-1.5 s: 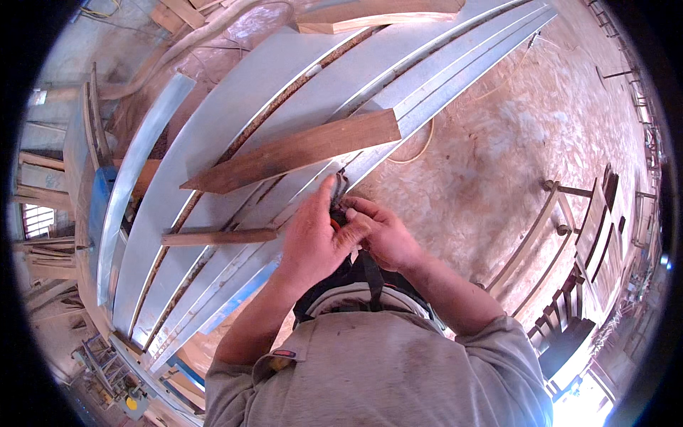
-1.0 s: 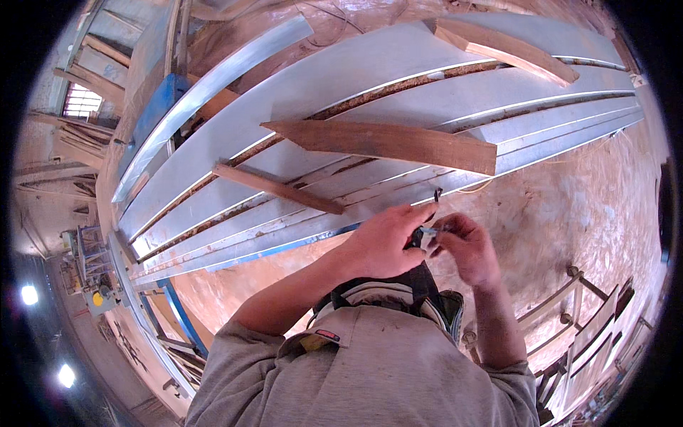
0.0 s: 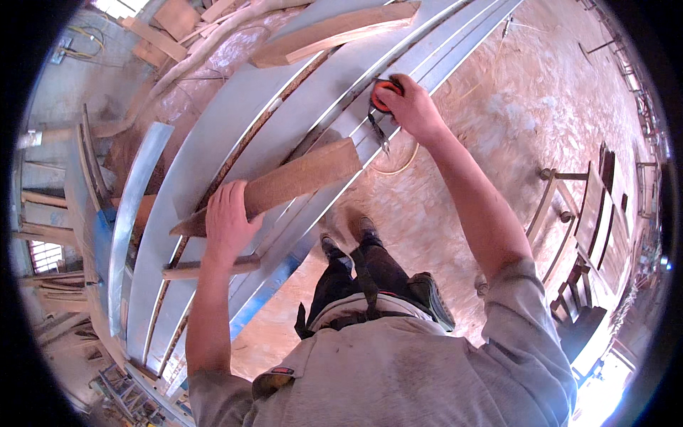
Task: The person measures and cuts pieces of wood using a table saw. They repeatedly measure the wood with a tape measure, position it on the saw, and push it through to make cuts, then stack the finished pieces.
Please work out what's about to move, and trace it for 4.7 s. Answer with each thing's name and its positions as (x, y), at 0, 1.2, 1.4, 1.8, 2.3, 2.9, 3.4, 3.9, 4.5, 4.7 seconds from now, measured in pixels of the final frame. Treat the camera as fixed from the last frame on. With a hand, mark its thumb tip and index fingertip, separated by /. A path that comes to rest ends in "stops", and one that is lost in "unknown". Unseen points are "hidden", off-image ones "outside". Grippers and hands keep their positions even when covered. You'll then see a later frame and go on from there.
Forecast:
orange and black tape measure: (385, 95) (372, 84) stops
long pointed wooden plank: (277, 186) (502, 310) (524, 329) (561, 355) (583, 355) (579, 350) (581, 357) (582, 347) stops
left hand: (258, 217)/(244, 183) (443, 317)/(476, 286) (476, 338)/(497, 313) (504, 357)/(517, 341) (470, 290)/(473, 273) (469, 288)/(469, 272) (452, 290)/(455, 271) (449, 286)/(453, 268) (446, 290)/(446, 271) (446, 291)/(446, 273)
right hand: (381, 92)/(389, 88) (507, 324)/(498, 307) (529, 343)/(524, 329) (554, 364)/(552, 362) (581, 361)/(580, 363) (577, 355)/(573, 358) (584, 365)/(577, 363) (578, 350)/(586, 352) stops

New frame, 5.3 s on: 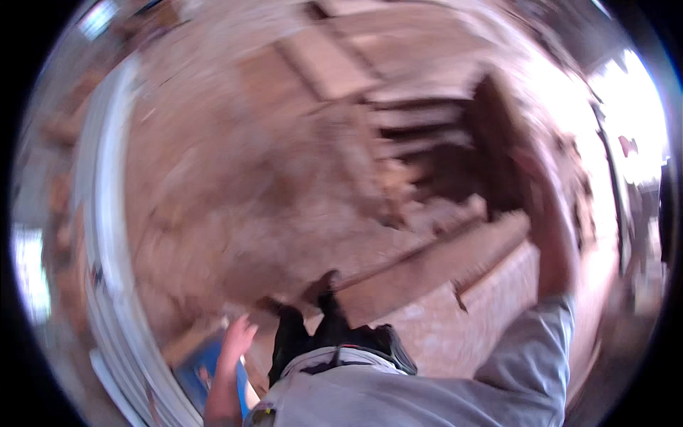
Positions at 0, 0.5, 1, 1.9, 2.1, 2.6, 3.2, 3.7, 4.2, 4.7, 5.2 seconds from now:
notched wooden push stick: hidden (154, 398) (154, 398) (149, 379) (146, 374) (141, 361) (136, 349) hidden hidden hidden hidden
left hand: (257, 327)/(248, 314) (275, 344)/(268, 337) (235, 385)/(232, 383) (347, 380)/(352, 374) (336, 404)/(342, 399) outside outside outside outside outside (528, 403)/(529, 399)
right hand: (524, 165)/(536, 152) (509, 118)/(518, 100) (218, 326)/(209, 312) (146, 357)/(143, 354) (146, 357)/(143, 353) (146, 356)/(141, 347) (149, 351)/(140, 339) outside outside outside outside

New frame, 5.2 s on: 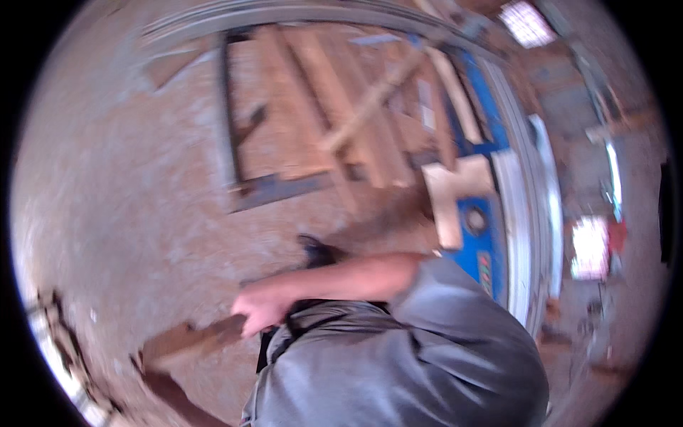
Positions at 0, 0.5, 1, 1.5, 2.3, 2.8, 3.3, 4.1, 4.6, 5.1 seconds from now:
tapered wooden offcut: (192, 342) (131, 246) (189, 211) (128, 185) hidden hidden hidden hidden hidden hidden
left hand: (145, 365)/(135, 350) (184, 380)/(186, 374) (138, 359)/(141, 359) (123, 338)/(128, 340) (36, 272)/(39, 274) (46, 270)/(49, 272) unknown
right hand: (250, 335)/(259, 330) (159, 244)/(166, 248) (195, 209)/(200, 213) (139, 194)/(143, 197) unknown

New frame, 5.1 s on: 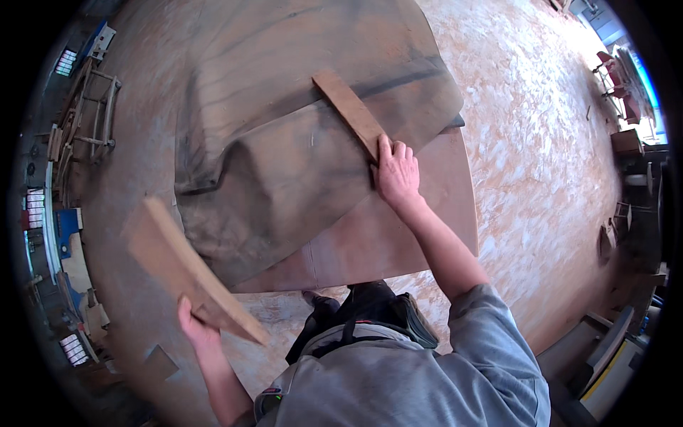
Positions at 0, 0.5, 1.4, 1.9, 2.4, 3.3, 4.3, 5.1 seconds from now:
wide curved wooden wedge: (190, 273) (187, 374) (135, 370) (95, 322) (67, 286) (54, 251) (53, 254) (58, 268)
straight rectangular wooden block: (351, 114) (249, 217) (91, 268) (76, 241) (73, 224) (63, 207) (57, 219) (47, 236)
left hand: (179, 298)/(188, 281) (195, 388)/(193, 375) (138, 380)/(142, 374) (100, 327)/(102, 323) (69, 290)/(73, 287) (54, 254)/(58, 252) (52, 255)/(55, 254) (57, 268)/(58, 267)
right hand: (373, 166)/(385, 137) (300, 242)/(261, 248) (98, 276)/(103, 263) (83, 251)/(81, 237) (73, 226)/(79, 226) (62, 205)/(66, 205) (56, 216)/(58, 215) (48, 229)/(47, 228)

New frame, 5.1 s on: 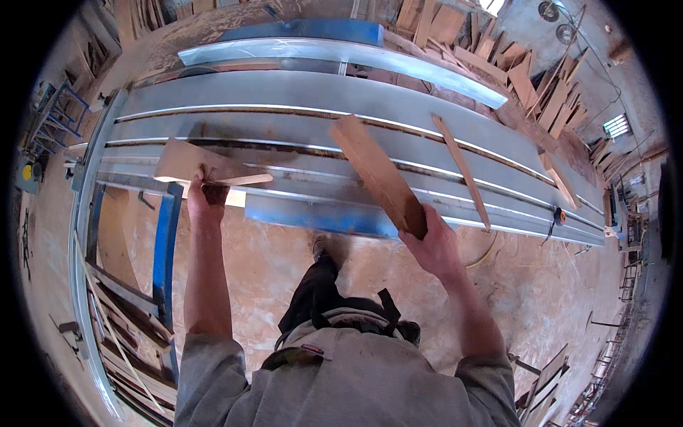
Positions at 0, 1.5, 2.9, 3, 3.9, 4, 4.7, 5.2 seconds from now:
notched wooden push stick: (461, 169) (431, 149) (439, 148) stops
wide curved wooden wedge: (207, 167) (198, 133) stops
straight rectangular wooden block: (379, 177) (329, 114) (345, 127) stops
blue and aluminium rip fence: (326, 43) (326, 43) (336, 52) (333, 58) (334, 53) stops
left hand: (197, 174)/(207, 167) (346, 125)/(354, 106) (354, 27)/(340, 23) (353, 29)/(339, 33) (355, 26)/(340, 24) stops
right hand: (405, 236)/(421, 208) (454, 171)/(457, 163) (374, 39)/(379, 55) (370, 41)/(376, 53) (369, 32)/(382, 37) stops

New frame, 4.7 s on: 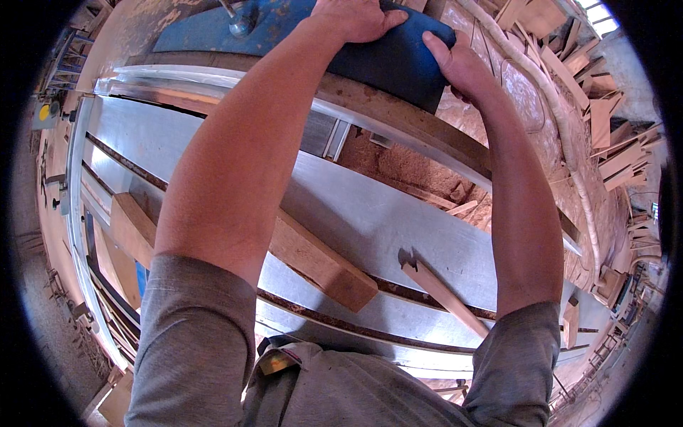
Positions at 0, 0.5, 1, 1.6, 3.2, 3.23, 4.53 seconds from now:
notched wooden push stick: (445, 298) (445, 298) (445, 298) (445, 298) (444, 273) (447, 273) (408, 179)
straight rectangular wooden block: (316, 258) (316, 258) (316, 258) (316, 258) (259, 144) (263, 140) (238, 114)
blue and aluminium rip fence: (344, 73) (344, 74) (343, 76) (342, 81) (297, 79) stops
left hand: (400, 14)/(369, 2) (399, 16)/(370, 2) (401, 17)/(370, 3) (398, 18)/(366, 4) (253, 156)/(228, 129) (265, 159)/(243, 139) (285, 115)/(273, 120)
right hand: (421, 33)/(450, 41) (423, 34)/(448, 40) (421, 36)/(448, 41) (425, 41)/(450, 46) (469, 314)/(476, 308) (469, 314)/(475, 308) (474, 238)/(473, 208)

